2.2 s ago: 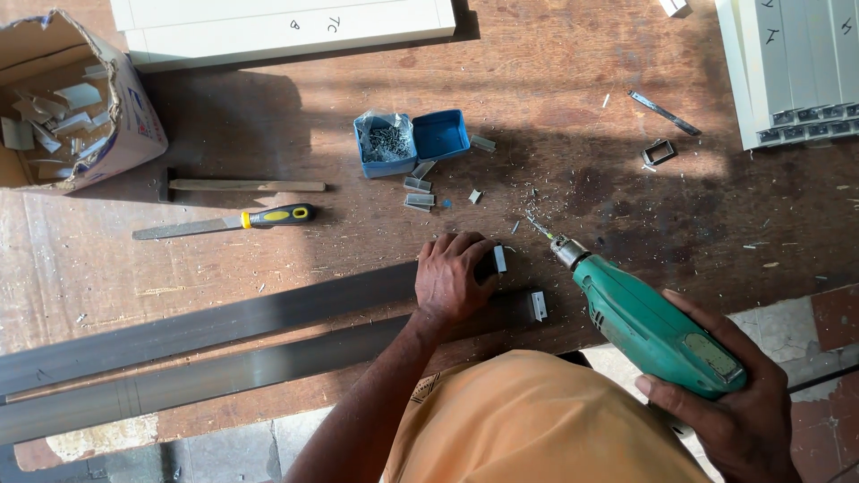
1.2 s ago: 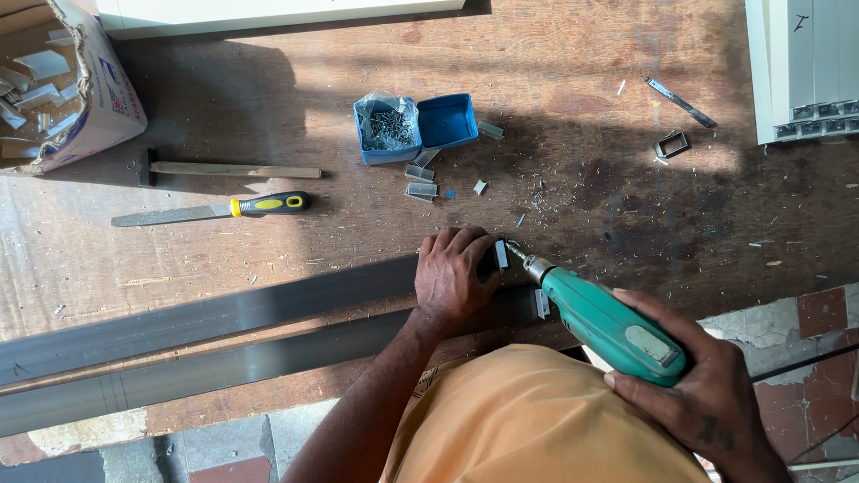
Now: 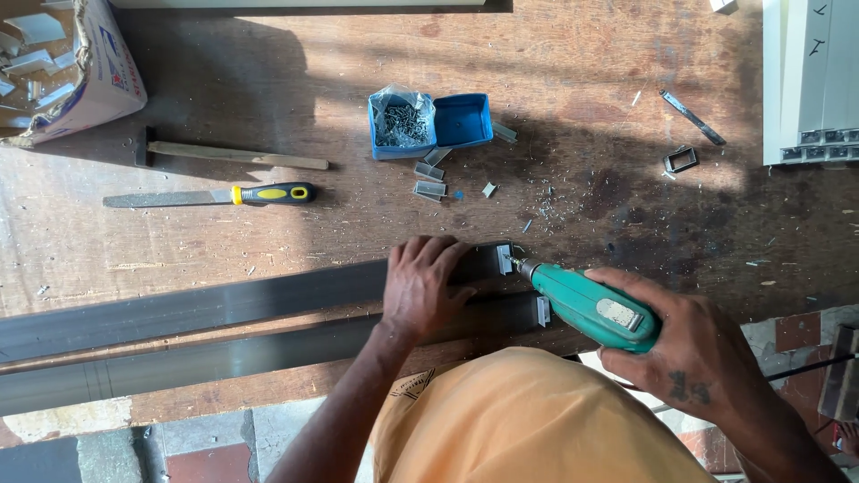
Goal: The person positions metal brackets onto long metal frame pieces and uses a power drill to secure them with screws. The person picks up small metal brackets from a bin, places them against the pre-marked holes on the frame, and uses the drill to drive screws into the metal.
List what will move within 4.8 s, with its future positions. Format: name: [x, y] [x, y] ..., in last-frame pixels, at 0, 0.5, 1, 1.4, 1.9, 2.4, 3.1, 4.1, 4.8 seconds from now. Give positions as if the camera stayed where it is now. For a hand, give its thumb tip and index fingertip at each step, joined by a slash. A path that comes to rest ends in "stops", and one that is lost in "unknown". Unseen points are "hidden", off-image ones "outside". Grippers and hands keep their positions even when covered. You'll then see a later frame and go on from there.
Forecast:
green power drill: [591, 307] [593, 314] [590, 313] [578, 309] [565, 304] [558, 293] [650, 331] [645, 353] [645, 366]
left hand: [469, 290]/[458, 239] [501, 283]/[499, 241] [501, 280]/[499, 242] [497, 279]/[496, 241] [497, 269]/[496, 235] [494, 275]/[495, 239] [392, 113]/[389, 130] [409, 99]/[409, 98] [485, 223]/[497, 226]
right hand: [594, 357]/[602, 276] [599, 363]/[606, 284] [590, 360]/[601, 280] [586, 359]/[584, 273] [585, 358]/[564, 269] [575, 341]/[560, 255] [642, 383]/[665, 306] [646, 405]/[661, 327] [646, 437]/[663, 339]

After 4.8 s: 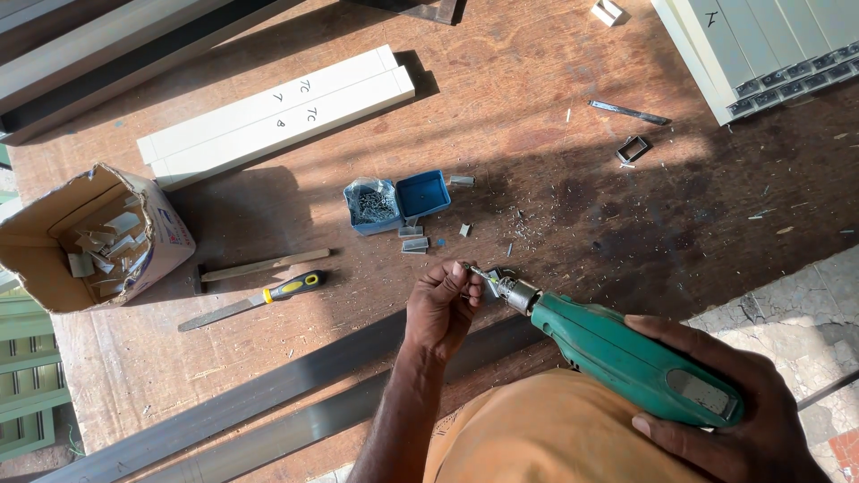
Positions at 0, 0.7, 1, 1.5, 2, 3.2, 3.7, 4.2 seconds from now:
green power drill: [628, 354] [652, 351] [596, 339] [578, 338] [575, 334] [544, 329] [549, 324] [675, 320]
long dark metal frame bar marked 5: [282, 385] [282, 385] [282, 385] [282, 385] [283, 378] [293, 372] [293, 372] [306, 375]
small screw: [474, 270] [479, 272] [503, 283] [496, 293] [493, 294] hidden hidden hidden
left hand: [457, 265]/[468, 265] [478, 279]/[483, 284] [492, 308]/[470, 275] [489, 305]/[472, 273] [362, 324]/[357, 315] [488, 302]/[477, 273] [489, 303]/[475, 278] [523, 304]/[517, 276]
right hand: [648, 424]/[638, 324] [669, 411]/[659, 316] [607, 388]/[608, 309] [582, 382]/[581, 306] [585, 380]/[575, 300] [566, 378]/[533, 302] [584, 369]/[552, 290] [673, 361]/[688, 292]

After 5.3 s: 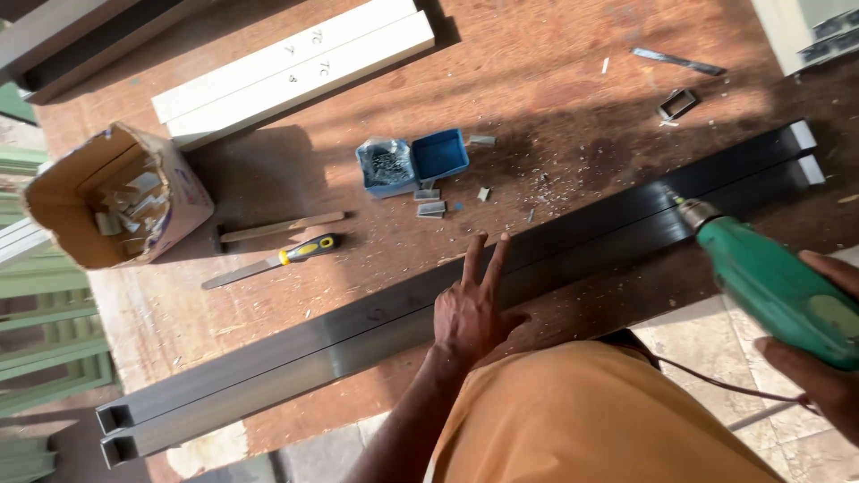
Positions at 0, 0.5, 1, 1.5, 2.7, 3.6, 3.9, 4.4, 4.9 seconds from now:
green power drill: [778, 284] [664, 334] [654, 335] [658, 331] [652, 327] stops
long dark metal frame bar marked 5: [459, 275] [479, 258] stops
long dark metal frame bar: [470, 309] [532, 281] [508, 292] [475, 301] [497, 284] [496, 292] stops
small silver metal bracket: [431, 209] [431, 209] [431, 209] [431, 209] [431, 209] [500, 286] stops
left hand: [510, 323]/[479, 240] [405, 347]/[396, 273] [410, 347]/[398, 312] [363, 361]/[352, 326] [428, 322]/[411, 261] [485, 296]/[493, 291] [469, 291]/[470, 286] [491, 315]/[470, 275] [488, 317]/[468, 279]
right hand: [754, 343]/[799, 265] [665, 383]/[679, 310] [655, 381]/[668, 310] [660, 381]/[672, 308] [656, 377]/[667, 307] stops

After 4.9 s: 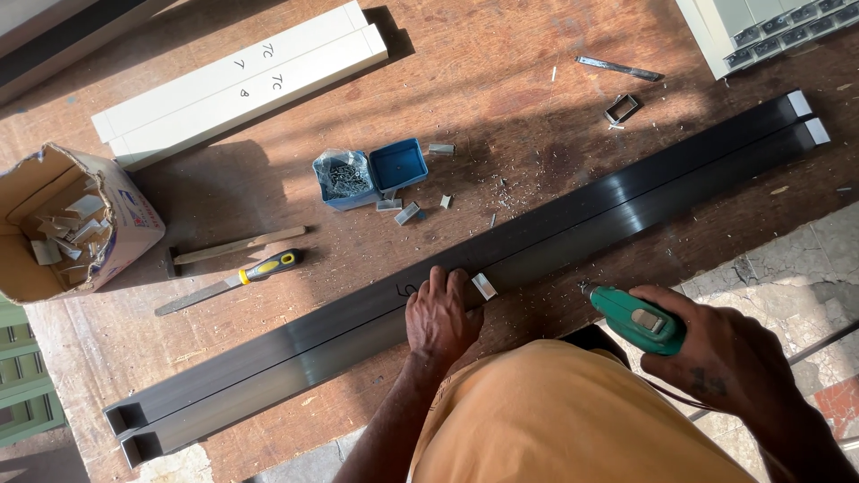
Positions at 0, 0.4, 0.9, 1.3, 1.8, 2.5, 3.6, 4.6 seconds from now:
green power drill: [635, 318] [637, 323] [652, 330] [624, 350] [630, 346] [639, 329] [632, 340] [614, 343]
small screw: hidden hidden hidden [464, 287] [476, 283] [495, 239] [515, 243] [514, 275]
left hand: [478, 314]/[456, 277] [447, 293]/[445, 269] [441, 297]/[429, 270] [447, 274]/[439, 235] [458, 270]/[439, 222] [493, 306]/[467, 260] [493, 309]/[482, 280] [500, 310]/[486, 281]
right hand: [640, 363]/[652, 295] [643, 369]/[649, 294] [656, 385]/[661, 302] [658, 415]/[626, 320] [662, 413]/[635, 318] [651, 394]/[654, 298] [646, 407]/[649, 314] [640, 400]/[621, 310]

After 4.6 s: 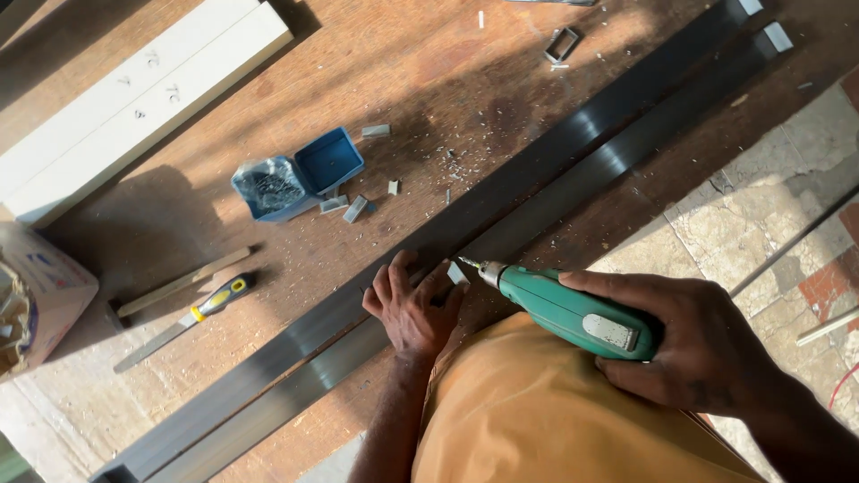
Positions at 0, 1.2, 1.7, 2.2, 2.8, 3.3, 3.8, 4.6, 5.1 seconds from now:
green power drill: [573, 311] [515, 304] [507, 310] [490, 297] [611, 269] [597, 275] [613, 285] [588, 296] [594, 301]
left hand: [463, 290]/[444, 263] [464, 292]/[448, 267] [466, 293]/[449, 269] [459, 290]/[444, 267] [289, 164]/[288, 179] [266, 177]/[269, 176] [238, 173]/[249, 168] [412, 248]/[425, 244] [418, 249]/[434, 250]
right hand: [607, 365]/[575, 275] [553, 353]/[493, 268] [551, 353]/[485, 280] [530, 335]/[478, 268] [643, 321]/[620, 237] [628, 334]/[605, 239] [634, 344]/[614, 242] [634, 357]/[592, 264] [638, 359]/[593, 266]

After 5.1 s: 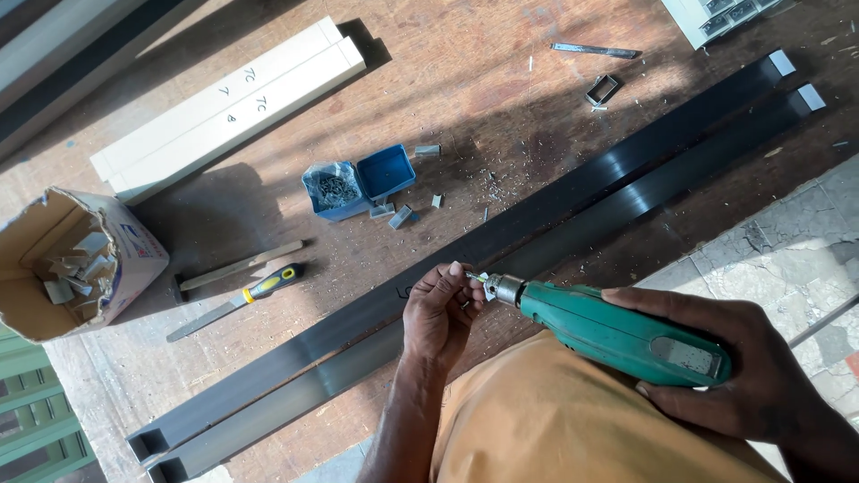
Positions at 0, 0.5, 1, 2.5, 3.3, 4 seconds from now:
green power drill: [616, 331] [564, 334] [557, 329] [522, 318] [600, 298] hidden
small screw: [470, 275] [482, 300] [480, 297] hidden hidden hidden
left hand: [451, 267]/[465, 270] [497, 309]/[461, 280] [496, 308]/[469, 280] [487, 304]/[474, 275] [493, 243]/[485, 226] [556, 13]/outside
right hand: [657, 393]/[617, 297] [587, 386]/[555, 300] [583, 385]/[553, 298] [546, 360]/[507, 284] [618, 346]/[612, 270] [681, 241]/[685, 190]

